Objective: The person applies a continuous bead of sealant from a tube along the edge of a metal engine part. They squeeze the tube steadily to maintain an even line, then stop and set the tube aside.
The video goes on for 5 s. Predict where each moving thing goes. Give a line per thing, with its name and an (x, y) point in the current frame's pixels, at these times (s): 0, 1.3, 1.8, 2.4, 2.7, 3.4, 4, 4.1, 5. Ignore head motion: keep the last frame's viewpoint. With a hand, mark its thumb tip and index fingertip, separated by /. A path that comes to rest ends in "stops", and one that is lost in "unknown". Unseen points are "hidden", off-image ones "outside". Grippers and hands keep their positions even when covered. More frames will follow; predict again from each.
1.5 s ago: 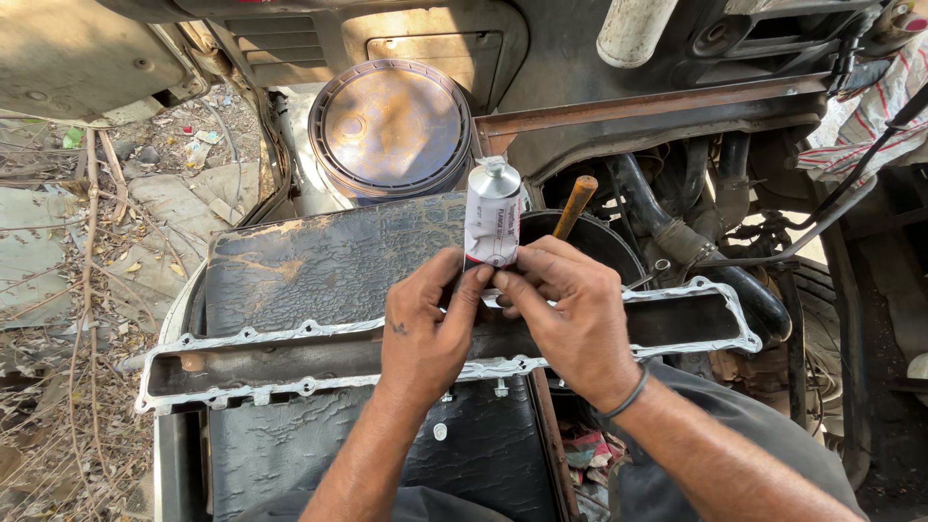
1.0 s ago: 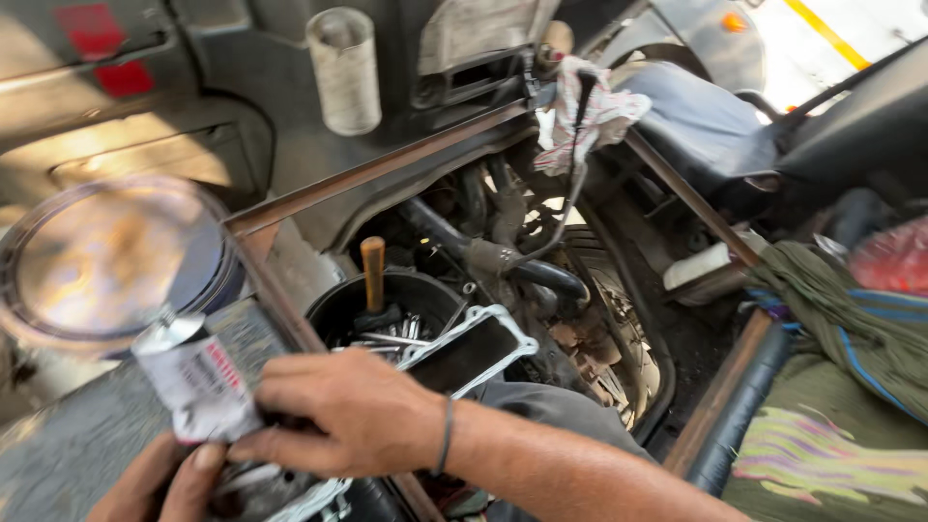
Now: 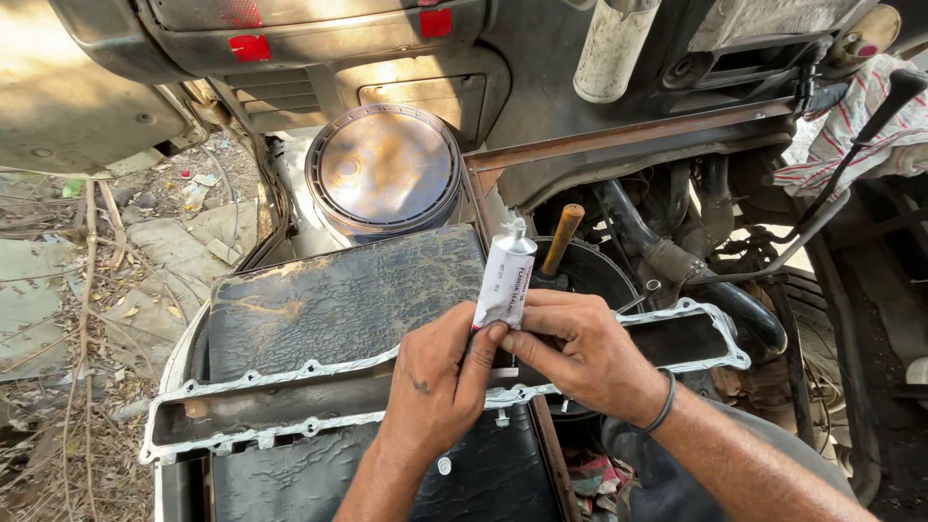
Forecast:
white sealant tube: (503, 290) (497, 265) (493, 264) (501, 272) (500, 275) (510, 279) (331, 332) (319, 338) (278, 345)
left hand: (494, 323)/(491, 327) (487, 319)/(480, 337) (482, 315)/(479, 329) (496, 324)/(496, 325) (498, 324)/(503, 326) (383, 278)/(394, 296) (331, 337)/(327, 316) (319, 340)/(317, 319) (262, 346)/(252, 333)
right hand: (504, 340)/(493, 325) (516, 321)/(503, 305) (509, 320)/(493, 309) (523, 333)/(511, 325) (551, 295)/(546, 254) (501, 313)/(498, 286) (347, 362)/(337, 325) (335, 366)/(325, 330) (286, 369)/(281, 339)

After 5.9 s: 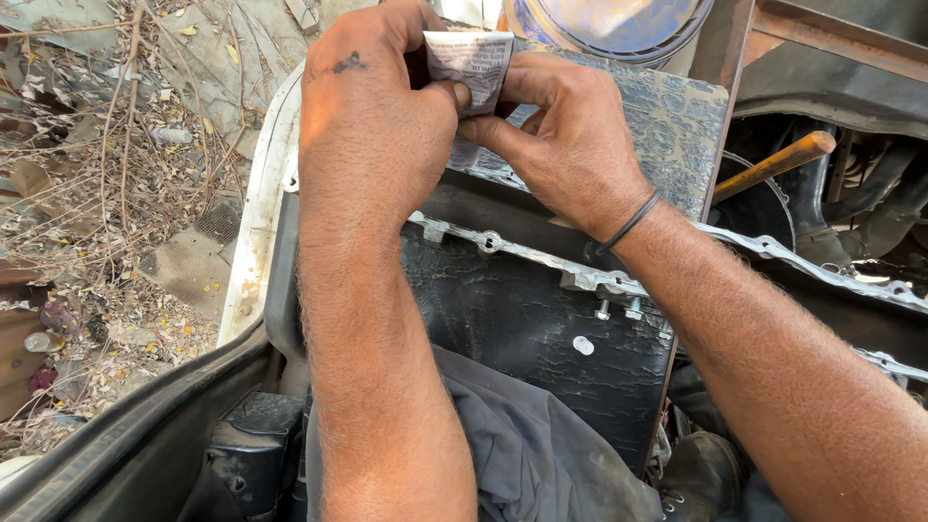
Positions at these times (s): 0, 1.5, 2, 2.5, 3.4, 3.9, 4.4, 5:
white sealant tube: (468, 90) (297, 55) (279, 69) (286, 84) (304, 99) (343, 121) (698, 173) (920, 253)
left hand: (460, 81)/(457, 42) (292, 71)/(282, 49) (279, 87)/(256, 74) (285, 100)/(266, 72) (303, 109)/(284, 92) (352, 115)/(327, 78) (754, 119)/(723, 115) outside
right hand: (460, 128)/(476, 104) (317, 99)/(338, 75) (294, 108)/(309, 84) (302, 128)/(321, 104) (313, 143)/(329, 123) (348, 163)/(366, 139) (683, 212)/(667, 171) outside/(925, 232)

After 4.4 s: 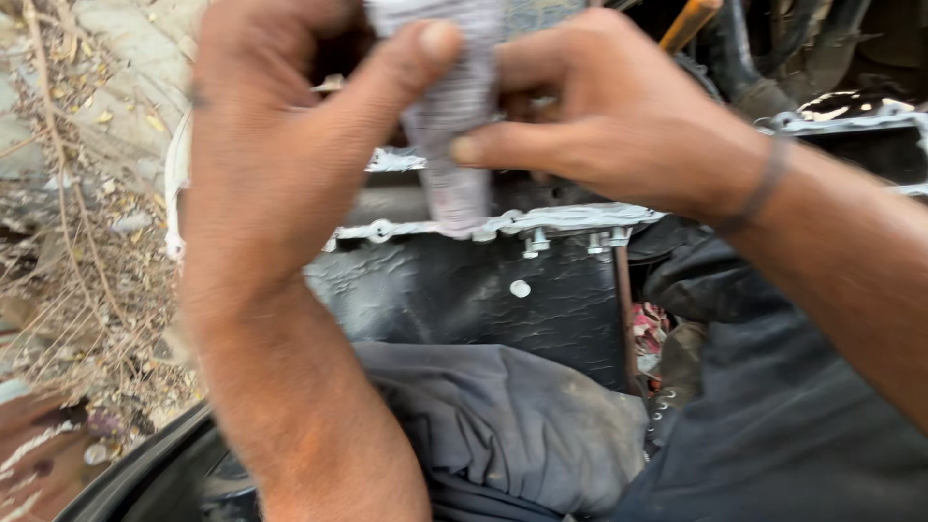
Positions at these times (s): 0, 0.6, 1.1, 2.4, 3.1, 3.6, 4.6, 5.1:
white sealant tube: (451, 104) (722, 95) (705, 93) (607, 125) (559, 139) (531, 140) (521, 147) (562, 106)
left hand: (439, 32)/(425, 40) (773, 30)/(735, 54) (733, 49)/(710, 48) (635, 109)/(614, 85) (589, 128)/(573, 100) (561, 124)/(552, 102) (552, 129)/(538, 108) (595, 85)/(576, 44)
right hand: (467, 148)/(447, 112) (750, 115)/(729, 71) (718, 109)/(717, 89) (617, 133)/(631, 111) (554, 165)/(558, 138) (525, 161)/(523, 133) (516, 172)/(518, 148) (563, 147)/(553, 114)

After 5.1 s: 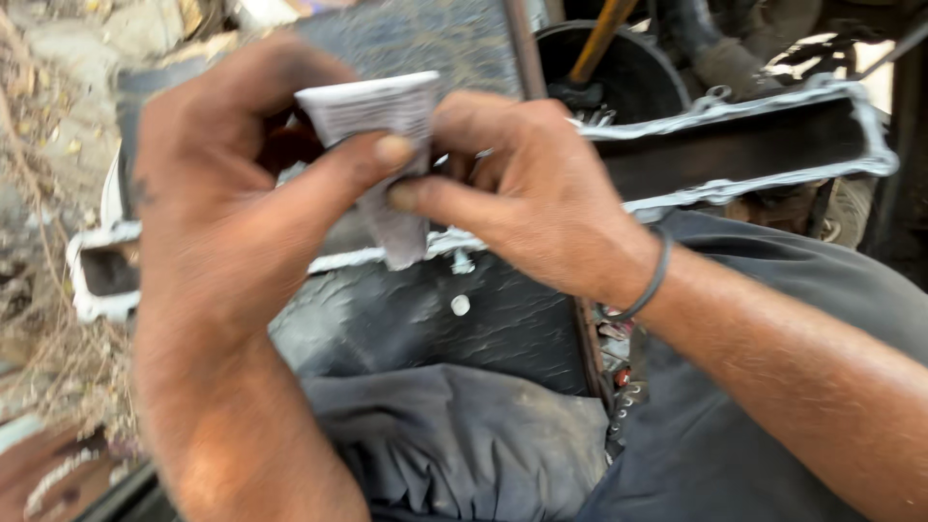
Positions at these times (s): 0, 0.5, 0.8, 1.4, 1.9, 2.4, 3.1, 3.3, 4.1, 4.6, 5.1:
white sealant tube: (386, 162) (492, 55) (511, 35) (596, 22) (662, 18) outside outside outside outside outside outside
left hand: (403, 142)/(366, 106) (491, 39)/(452, 44) (516, 29)/(482, 29) (570, 34)/(535, 34) (632, 10)/outside outside outside outside outside outside outside
right hand: (407, 200)/(395, 163) (523, 103)/(517, 42) (550, 80)/(549, 10) (771, 13)/outside outside outside outside outside outside (918, 18)/outside outside

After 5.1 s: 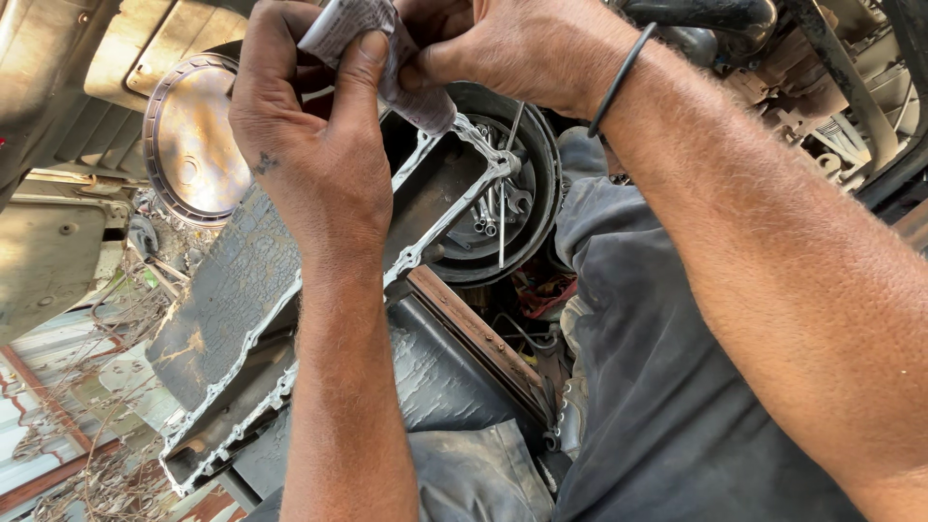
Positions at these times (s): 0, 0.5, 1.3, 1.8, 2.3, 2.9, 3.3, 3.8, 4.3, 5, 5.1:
white sealant tube: (386, 61) (365, 80) (327, 144) (308, 168) (296, 184) (279, 211) (272, 221) (272, 245) (83, 363) (195, 338) (192, 342)
left hand: (384, 24)/(359, 40) (360, 56)/(332, 75) (314, 126)/(297, 146) (293, 155)/(274, 174) (278, 173)/(265, 195) (257, 202)/(246, 226) (253, 211)/(238, 238) (260, 229)/(252, 255) (36, 402)/(53, 366) (151, 367)/(159, 345) (148, 368)/(151, 347)
right hand: (408, 80)/(388, 51) (396, 96)/(369, 64) (353, 149)/(335, 129) (332, 174)/(314, 148) (318, 193)/(301, 168) (293, 219)/(286, 200) (288, 226)/(277, 208) (286, 242)/(276, 224) (275, 326)/(263, 328) (241, 328)/(214, 315) (226, 324)/(206, 315)

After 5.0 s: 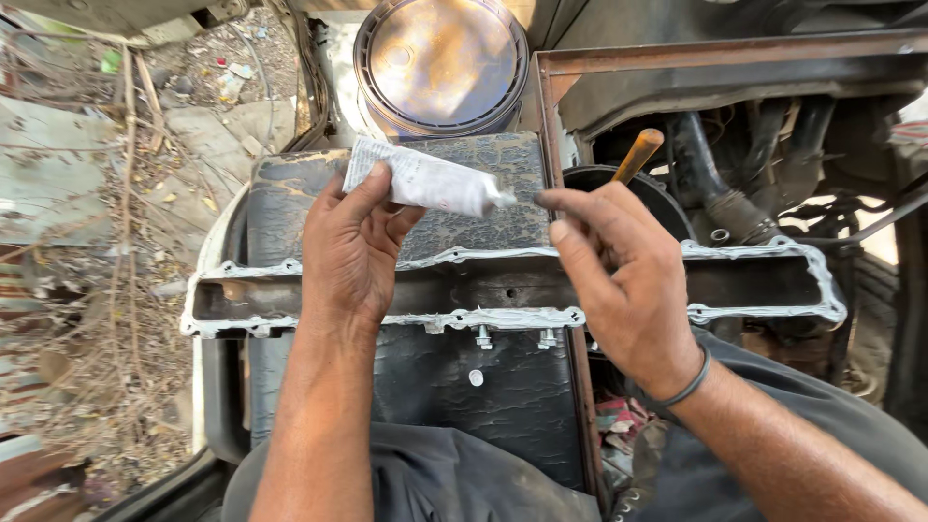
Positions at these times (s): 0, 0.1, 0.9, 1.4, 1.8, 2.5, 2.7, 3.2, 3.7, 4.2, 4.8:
white sealant tube: (423, 178) (430, 182) (434, 199) (442, 201) (449, 204) (469, 256) (466, 248) (398, 174) (398, 175) (369, 159) (357, 170)
left hand: (375, 167)/(381, 153) (383, 168)/(386, 150) (400, 188)/(383, 182) (421, 201)/(397, 188) (423, 207)/(400, 201) (450, 282)/(435, 266) (443, 270)/(432, 257) (360, 171)/(345, 145) (357, 167)/(350, 140) (324, 163)/(324, 143) (300, 177)/(321, 168)
right hand: (558, 228)/(545, 198) (561, 217)/(541, 193) (520, 236)/(512, 235) (521, 237)/(510, 239) (532, 232)/(523, 251) (556, 240)/(528, 245) (554, 229)/(544, 236) (581, 201)/(542, 200) (569, 205)/(525, 200) (555, 287)/(515, 242) (459, 411)/(435, 370)

